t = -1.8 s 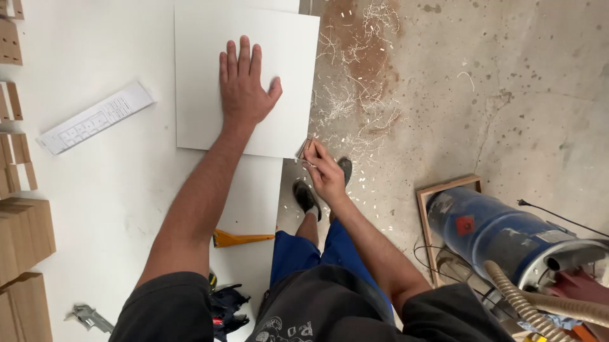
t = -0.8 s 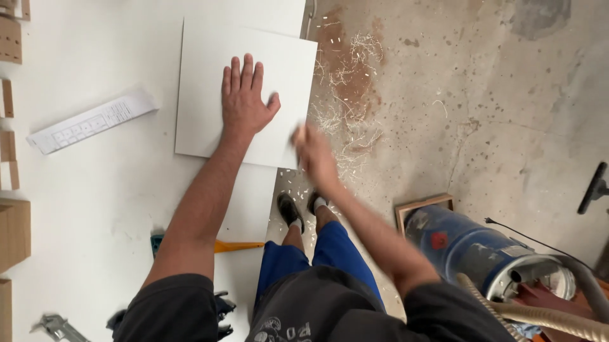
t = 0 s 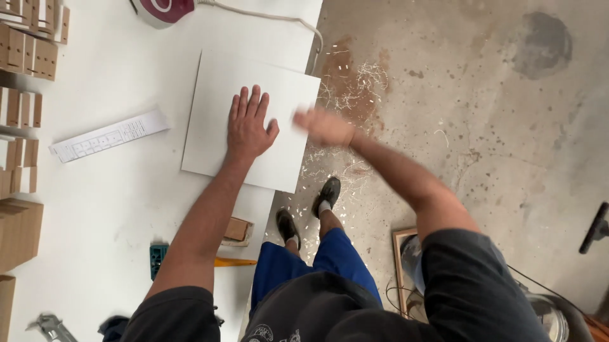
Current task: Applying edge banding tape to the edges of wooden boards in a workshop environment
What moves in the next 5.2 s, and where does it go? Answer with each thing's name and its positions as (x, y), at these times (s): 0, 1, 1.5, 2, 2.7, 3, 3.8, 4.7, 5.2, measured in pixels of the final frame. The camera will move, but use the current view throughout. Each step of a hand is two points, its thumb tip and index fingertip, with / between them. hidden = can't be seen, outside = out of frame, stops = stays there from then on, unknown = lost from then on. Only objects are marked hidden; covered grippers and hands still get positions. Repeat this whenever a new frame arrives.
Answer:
white square board: (249, 122) (249, 122) (249, 122) (249, 122) (231, 116) (82, 99) outside outside outside
left hand: (274, 120)/(267, 94) (275, 119)/(269, 94) (274, 121)/(269, 95) (273, 119)/(268, 92) (202, 109)/(156, 105) (53, 129)/outside outside (157, 174)/(168, 171) (168, 163)/(171, 160)
right hand: (308, 130)/(291, 116) (288, 185)/(290, 179) (315, 114)/(317, 115) (347, 73)/(337, 79) (266, 132)/(272, 125) (157, 89)/(158, 64) outside outside outside

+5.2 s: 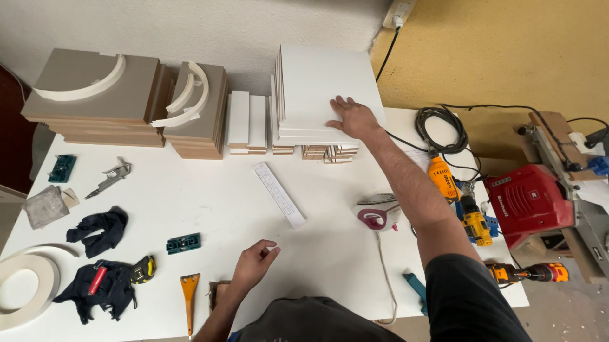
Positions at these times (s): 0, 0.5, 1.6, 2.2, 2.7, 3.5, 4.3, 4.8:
left hand: (277, 250)/(277, 248) (279, 252)/(280, 245) outside outside outside unknown
right hand: (327, 123)/(333, 101) (328, 151)/(318, 145) outside outside outside unknown

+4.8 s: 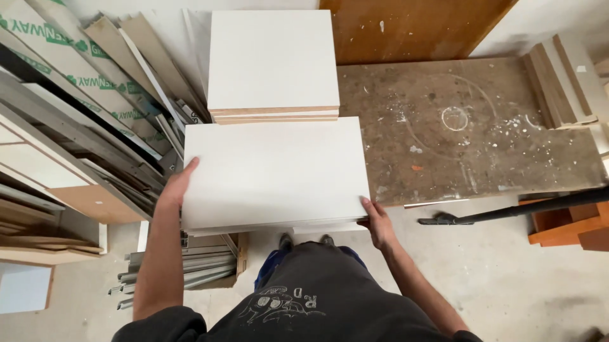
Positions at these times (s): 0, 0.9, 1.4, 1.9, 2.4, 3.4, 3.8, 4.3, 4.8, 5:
left hand: (212, 154)/(200, 177) (208, 136)/(182, 120) (228, 121)/(216, 115) (227, 122)/(214, 113) (227, 122)/(193, 101) (191, 181)/(193, 187) (211, 174)/(183, 152) outside outside outside
right hand: (364, 198)/(366, 199) (349, 145)/(361, 131) (322, 117)/(329, 106) (327, 114)/(330, 109) (332, 120)/(329, 122) (354, 172)/(362, 171) (385, 179)/(392, 169) outside outside outside

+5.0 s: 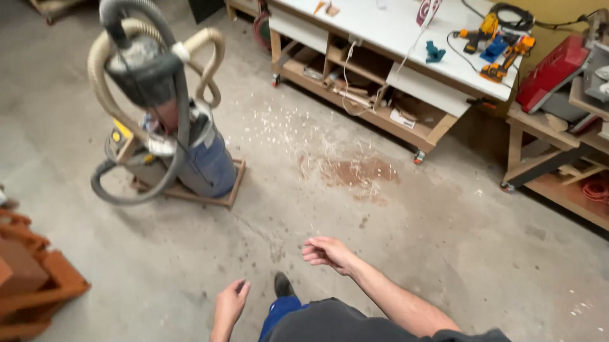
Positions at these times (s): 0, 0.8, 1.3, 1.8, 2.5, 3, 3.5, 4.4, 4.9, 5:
roll of white edge banding tape: outside outside outside outside outside outside outside (324, 64) (294, 144) (308, 176)
left hand: (249, 285)/(245, 281) (271, 90)/(271, 93) (279, 33)/(279, 33) outside outside/(261, 1) outside/(262, 6) outside (315, 74)/(302, 94) (297, 146)/(292, 168) (310, 175)/(305, 190)
right hand: (311, 240)/(305, 245) (312, 77)/(307, 82) (305, 24)/(302, 32) outside outside unknown

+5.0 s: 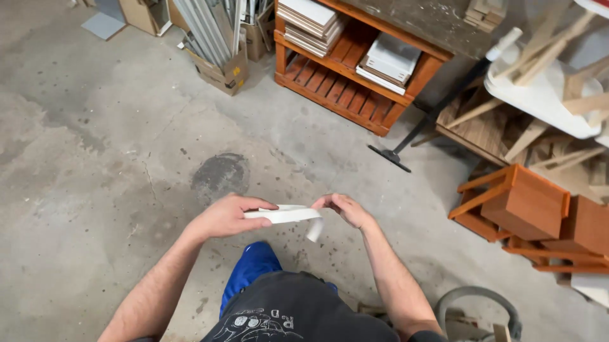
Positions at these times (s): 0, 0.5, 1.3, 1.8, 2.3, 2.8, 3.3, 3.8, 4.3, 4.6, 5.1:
roll of white edge banding tape: (274, 215) (206, 34) outside outside outside outside outside outside outside outside outside
left hand: (272, 223)/(276, 211) (215, 76)/(219, 76) outside outside outside outside outside outside outside outside outside
right hand: (327, 197)/(314, 208) (307, 92)/(308, 93) outside outside outside outside outside outside outside outside outside

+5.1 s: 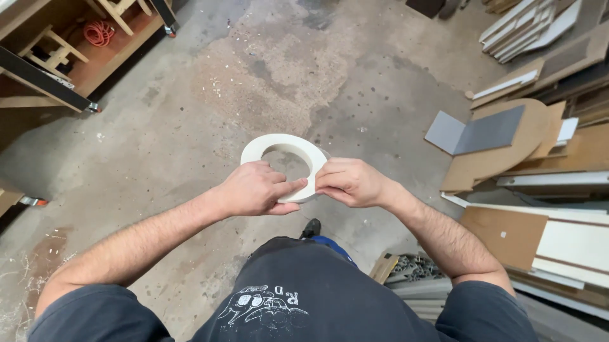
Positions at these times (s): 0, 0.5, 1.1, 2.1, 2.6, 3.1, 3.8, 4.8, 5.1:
roll of white edge banding tape: (284, 167) (281, 74) outside outside outside outside outside (171, 60) (219, 146)
small scrap of adhesive tape: hidden (297, 77) outside outside outside hidden hidden hidden hidden
left hand: (296, 207)/(303, 183) (292, 112)/(298, 96) outside outside outside outside outside (167, 44)/(164, 65) (216, 130)/(215, 146)
right hand: (316, 189)/(314, 191) (305, 61)/(306, 68) outside outside outside unknown

